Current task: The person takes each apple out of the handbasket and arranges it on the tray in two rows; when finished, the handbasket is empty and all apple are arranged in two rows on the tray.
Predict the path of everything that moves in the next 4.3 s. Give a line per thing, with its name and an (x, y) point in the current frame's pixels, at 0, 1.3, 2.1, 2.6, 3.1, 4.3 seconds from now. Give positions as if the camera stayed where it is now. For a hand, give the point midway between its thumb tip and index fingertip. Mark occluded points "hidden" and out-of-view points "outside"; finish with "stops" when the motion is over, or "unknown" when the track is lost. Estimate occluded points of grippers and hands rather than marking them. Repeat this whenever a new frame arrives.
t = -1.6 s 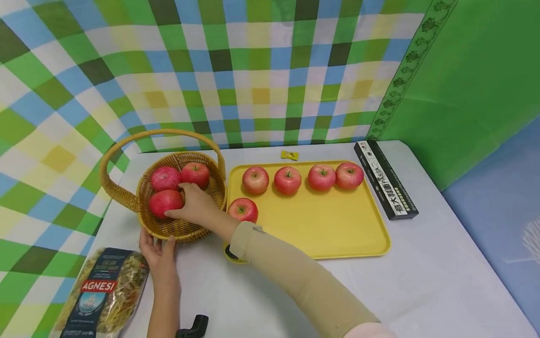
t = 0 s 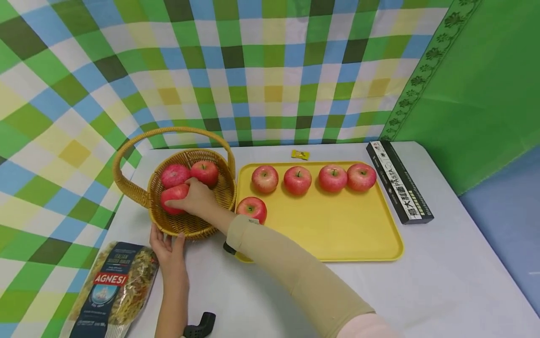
red apple: (176, 199) (296, 209) stops
right hand: (179, 192) (300, 209) (302, 210) (303, 211) (301, 200) (212, 179)

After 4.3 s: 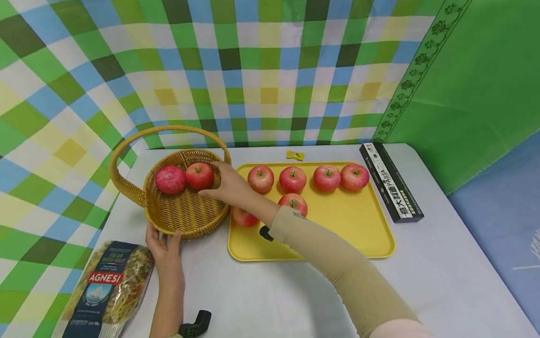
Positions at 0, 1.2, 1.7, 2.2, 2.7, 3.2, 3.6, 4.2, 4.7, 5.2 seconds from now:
red apple: (199, 177) (198, 176) (198, 175) (196, 176) (196, 178) (229, 191) (290, 199) (334, 210) stops
right hand: (208, 178) (202, 173) (202, 174) (198, 176) (201, 176) (237, 189) (297, 199) (342, 209) stops

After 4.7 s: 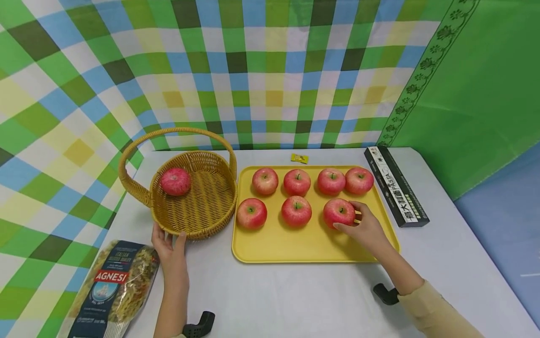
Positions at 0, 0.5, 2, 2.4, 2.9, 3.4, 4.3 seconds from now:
right hand: (346, 213) (347, 212) (332, 197) (285, 195) (217, 182) (191, 178) (187, 181)

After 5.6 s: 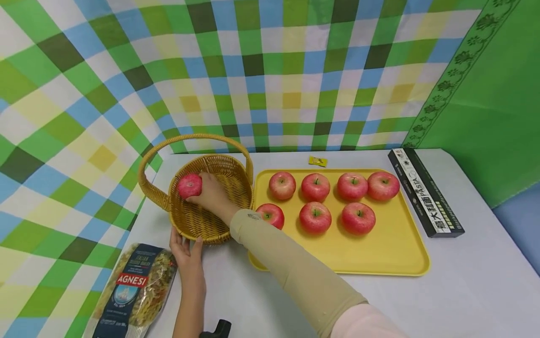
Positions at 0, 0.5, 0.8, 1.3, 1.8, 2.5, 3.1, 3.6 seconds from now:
mottled pinkish-red apple: (191, 187) (189, 191) (186, 188) (207, 181) (249, 190) (356, 200) (404, 222) (395, 218)
right hand: (195, 187) (193, 193) (191, 188) (213, 180) (256, 189) (367, 201) (414, 222) (406, 219)

